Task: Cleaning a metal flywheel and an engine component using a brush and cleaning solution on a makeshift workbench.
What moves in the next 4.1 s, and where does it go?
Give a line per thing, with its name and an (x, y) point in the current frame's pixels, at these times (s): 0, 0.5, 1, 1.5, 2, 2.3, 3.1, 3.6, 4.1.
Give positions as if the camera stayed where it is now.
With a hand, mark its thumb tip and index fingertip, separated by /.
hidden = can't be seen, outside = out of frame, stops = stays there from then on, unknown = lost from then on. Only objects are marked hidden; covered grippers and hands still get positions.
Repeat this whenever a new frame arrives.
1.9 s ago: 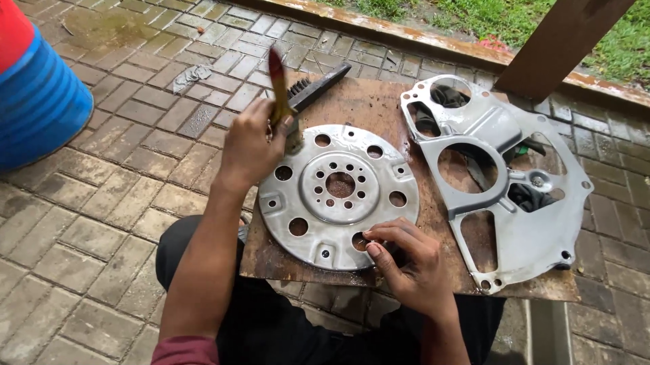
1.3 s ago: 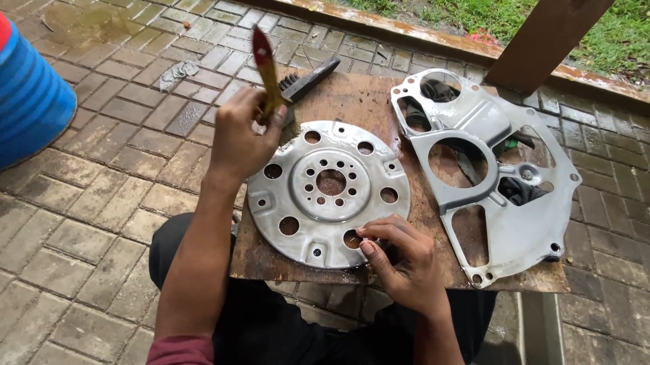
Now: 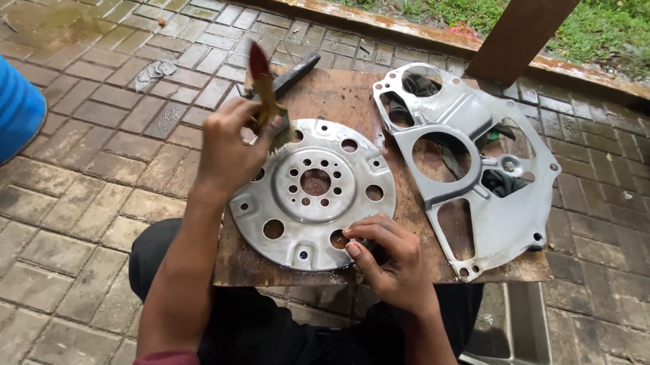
paintbrush with red-tipped yellow handle: (268, 97) (246, 130) (216, 129) (221, 145) (258, 166) (269, 176) (295, 213) (305, 200) (282, 242)
left hand: (278, 122)/(274, 110) (259, 157)/(251, 149) (232, 156)/(221, 146) (236, 171)/(230, 156) (267, 197)/(265, 177) (276, 209)/(277, 191) (301, 245)/(301, 220) (312, 226)/(314, 203) (289, 273)/(285, 239)

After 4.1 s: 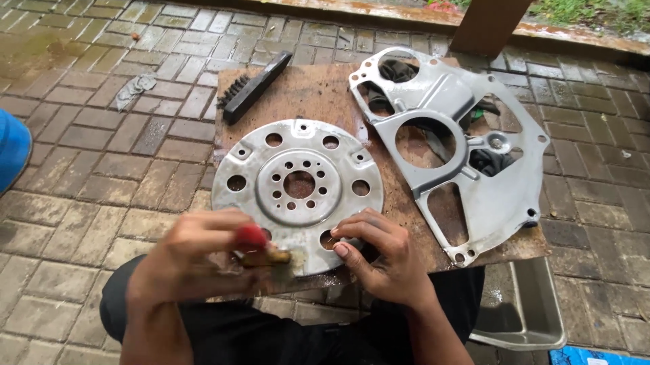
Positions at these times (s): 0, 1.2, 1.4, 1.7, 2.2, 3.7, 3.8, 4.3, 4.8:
paintbrush with red-tipped yellow handle: (262, 251) (327, 234) (325, 227) (346, 217) (391, 199) (379, 162) (380, 163) (385, 145) (351, 151)
left hand: (273, 282)/(264, 248) (327, 255)/(332, 237) (325, 248)/(327, 227) (322, 245)/(328, 211) (288, 227)/(295, 194) (220, 163)/(221, 150) (224, 161)/(224, 149) (225, 166)/(227, 153) (243, 175)/(244, 168)
right hand: (335, 245)/(334, 236) (351, 234)/(343, 224) (340, 245)/(339, 224) (341, 243)/(347, 223) (361, 228)/(369, 213) (365, 188)/(372, 179) (364, 188)/(369, 179) (366, 172)/(373, 162) (342, 180)/(349, 167)

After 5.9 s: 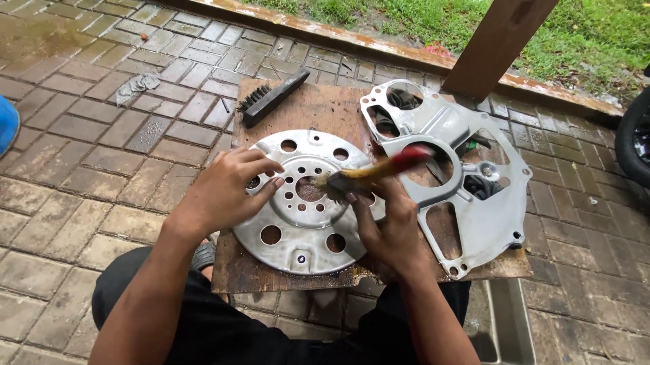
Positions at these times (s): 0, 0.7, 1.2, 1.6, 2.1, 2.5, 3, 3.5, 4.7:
paintbrush with red-tipped yellow handle: (372, 173) (438, 190) (529, 192) (551, 198) (563, 207) (519, 222) (492, 164) (485, 159) (465, 102)
left hand: (282, 182)/(282, 178) (244, 157)/(244, 144) (232, 148)/(232, 139) (230, 149)/(230, 139) (235, 153)/(234, 142) (236, 154)/(235, 146) (238, 154)/(237, 145) (236, 156)/(234, 145) (243, 160)/(238, 147)
right hand: (351, 196)/(356, 180) (398, 207)/(422, 188) (503, 210)/(510, 195) (523, 217)/(536, 207) (526, 227)/(540, 217) (504, 246)/(516, 225) (467, 191)/(479, 173) (460, 181)/(471, 165) (452, 130)/(455, 116)

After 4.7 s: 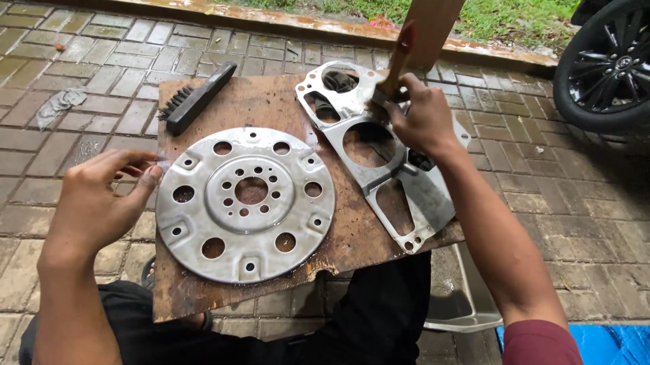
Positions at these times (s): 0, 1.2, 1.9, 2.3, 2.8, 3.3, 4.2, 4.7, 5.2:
paintbrush with red-tipped yellow handle: (393, 75) (363, 117) (379, 72) (425, 57) (419, 58) (399, 58) (378, 63) (354, 65) (363, 60)
left hand: (163, 172)/(156, 159) (176, 178)/(173, 160) (172, 180)/(170, 161) (176, 180)/(172, 162) stops
right hand: (386, 105)/(386, 90) (365, 152)/(364, 138) (380, 100)/(376, 83) (415, 84)/(416, 66) (408, 85)/(410, 69) (396, 87)/(395, 73) (376, 94)/(370, 77) (374, 88)/(365, 78) (373, 87)/(367, 72)

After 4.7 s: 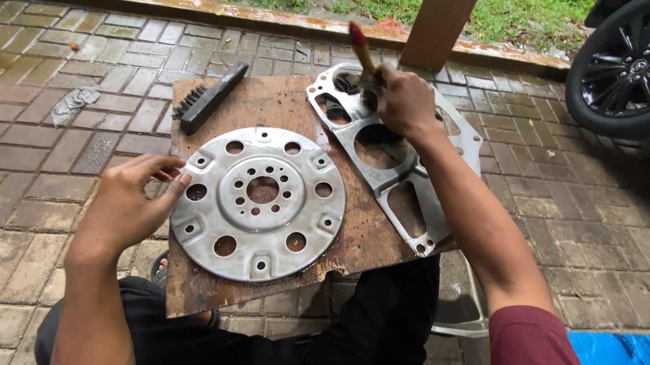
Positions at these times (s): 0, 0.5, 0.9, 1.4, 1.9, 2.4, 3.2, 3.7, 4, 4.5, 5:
paintbrush with red-tipped yellow handle: (367, 66) (376, 61) (389, 54) (341, 85) (323, 82) (333, 86) (379, 73) (404, 66) (421, 70) (451, 84) (471, 99)
right hand: (386, 89)/(378, 79) (385, 88)/(379, 73) (388, 83)/(386, 66) (352, 112)/(340, 99) (342, 109)/(330, 94) (350, 117)/(344, 100) (378, 106)/(379, 91) (396, 98)/(401, 83) (411, 101)/(417, 87) (431, 113)/(436, 104) (449, 123)/(455, 113)

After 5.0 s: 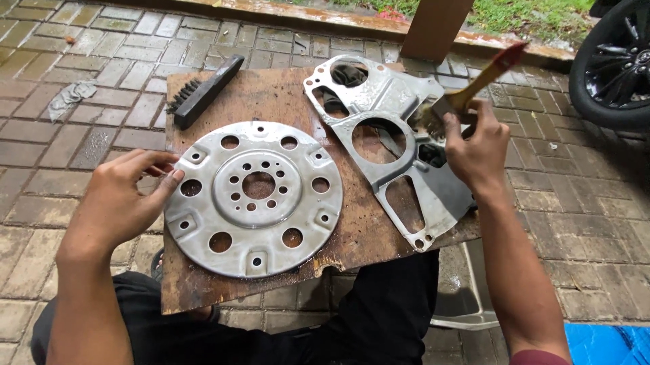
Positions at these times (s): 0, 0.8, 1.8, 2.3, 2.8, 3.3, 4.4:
paintbrush with red-tipped yellow handle: (471, 91) (486, 96) (361, 186) (375, 206) (366, 204) (359, 210) (352, 214)
left hand: (182, 176)/(179, 160) (183, 177)/(179, 161) (178, 177)/(174, 161) (179, 176)/(174, 158) (191, 181)/(189, 159) (180, 166)/(180, 158) (160, 179)/(157, 197)
right hand: (448, 116)/(454, 106) (470, 123)/(474, 111) (341, 209)/(348, 197) (341, 213)/(355, 197) (336, 217)/(347, 197) (330, 221)/(338, 210) (330, 228)/(335, 207)

